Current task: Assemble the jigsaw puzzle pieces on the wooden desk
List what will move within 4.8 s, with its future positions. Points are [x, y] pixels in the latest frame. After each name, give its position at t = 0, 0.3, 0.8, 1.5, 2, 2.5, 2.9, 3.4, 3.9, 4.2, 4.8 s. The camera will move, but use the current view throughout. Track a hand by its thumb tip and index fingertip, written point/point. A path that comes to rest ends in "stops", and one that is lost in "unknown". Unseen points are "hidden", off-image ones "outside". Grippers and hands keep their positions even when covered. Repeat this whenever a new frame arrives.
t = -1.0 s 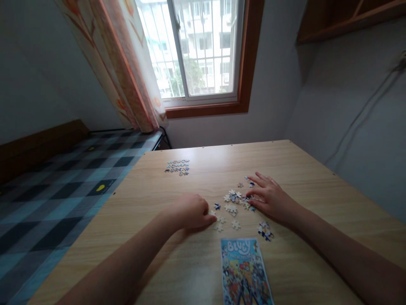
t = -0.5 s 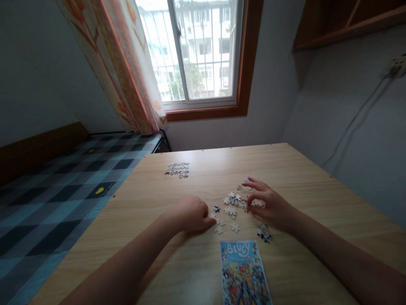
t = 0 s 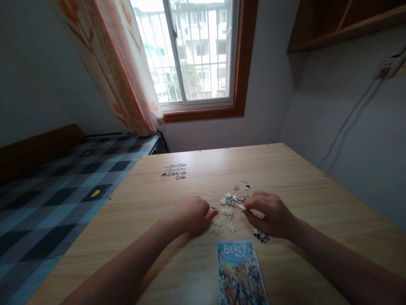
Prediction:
small jigsaw puzzle piece: [242, 207] [235, 212] [188, 177] [167, 185] [169, 183] [172, 179] [173, 179] stops
left hand: [218, 212]/[204, 220] [231, 220]/[233, 213] [186, 176]/[186, 183] [166, 180]/[165, 182] [169, 183]/[169, 185] [169, 180]/[172, 179] [171, 181]/[173, 181] [172, 181]/[174, 180] [172, 181]/[174, 180] [172, 180]/[174, 180] [154, 171]/[156, 177]
right hand: [247, 211]/[247, 215] [243, 223]/[243, 228] [260, 184]/[259, 188] [265, 176]/[264, 179] [263, 179]/[262, 183] [261, 180]/[261, 184] [261, 180]/[260, 185] [260, 181]/[260, 185] [261, 181]/[260, 185] [261, 180]/[260, 184] [268, 224]/[256, 225]

